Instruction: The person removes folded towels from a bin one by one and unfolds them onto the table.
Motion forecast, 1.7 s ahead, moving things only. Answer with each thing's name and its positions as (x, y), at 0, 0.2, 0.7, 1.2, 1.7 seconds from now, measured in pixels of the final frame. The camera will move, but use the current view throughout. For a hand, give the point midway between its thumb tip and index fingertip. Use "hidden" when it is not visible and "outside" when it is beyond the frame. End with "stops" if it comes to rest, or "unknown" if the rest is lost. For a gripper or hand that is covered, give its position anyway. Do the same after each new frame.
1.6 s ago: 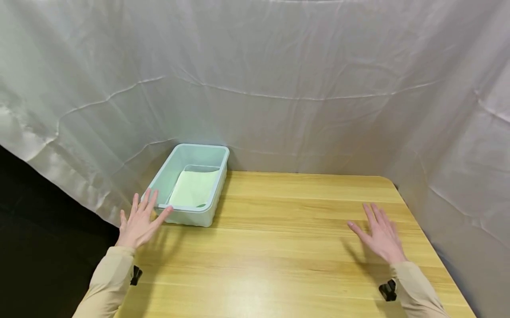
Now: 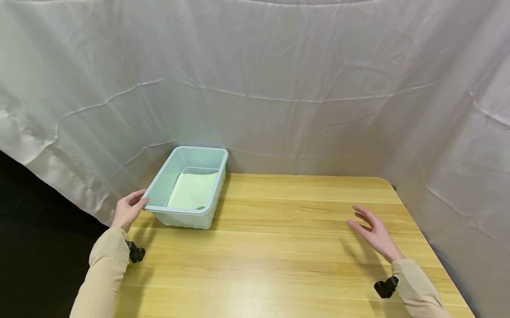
light blue plastic bin: (186, 186) (188, 187) (196, 189) (203, 193) (217, 198)
light green towel: (192, 191) (194, 191) (201, 192) (209, 197) (222, 204)
left hand: (149, 193) (150, 194) (162, 197) (169, 202) (181, 207)

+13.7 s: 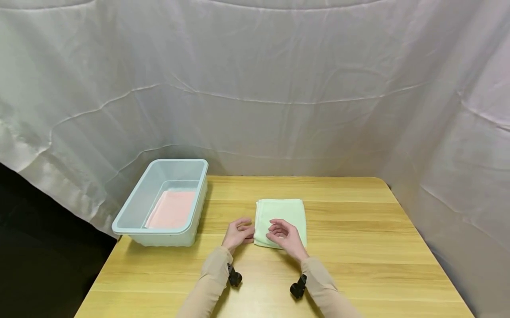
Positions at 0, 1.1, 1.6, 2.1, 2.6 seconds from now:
left hand: (255, 224) (253, 229) (256, 229) (251, 228) (236, 228)
right hand: (270, 229) (263, 236) (267, 232) (283, 220) (325, 222)

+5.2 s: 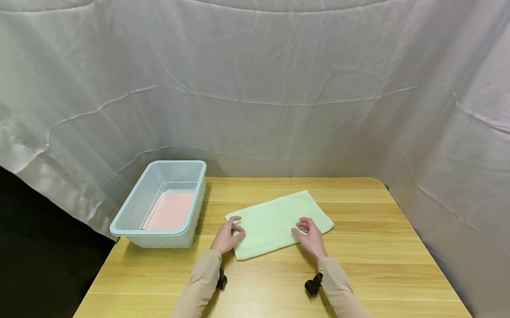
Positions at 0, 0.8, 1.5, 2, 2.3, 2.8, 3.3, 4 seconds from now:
left hand: (244, 225) (242, 226) (241, 231) (243, 234) (244, 237) stops
right hand: (297, 224) (292, 221) (291, 220) (290, 226) (289, 223) (288, 220) (271, 228) (253, 232)

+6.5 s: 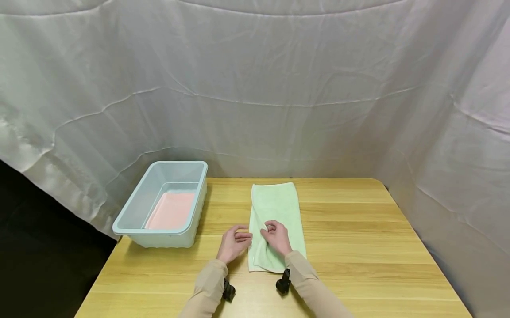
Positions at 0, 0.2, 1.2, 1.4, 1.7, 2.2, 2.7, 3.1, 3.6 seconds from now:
light green towel: (277, 227) (276, 227) (295, 227) (300, 228) (303, 229) stops
left hand: (252, 235) (254, 234) (254, 235) (254, 235) (254, 234) (254, 234) (255, 230) (259, 228) (263, 228)
right hand: (264, 228) (264, 228) (336, 227) (346, 233) (358, 236) (360, 235) (341, 224) (331, 224) (335, 223)

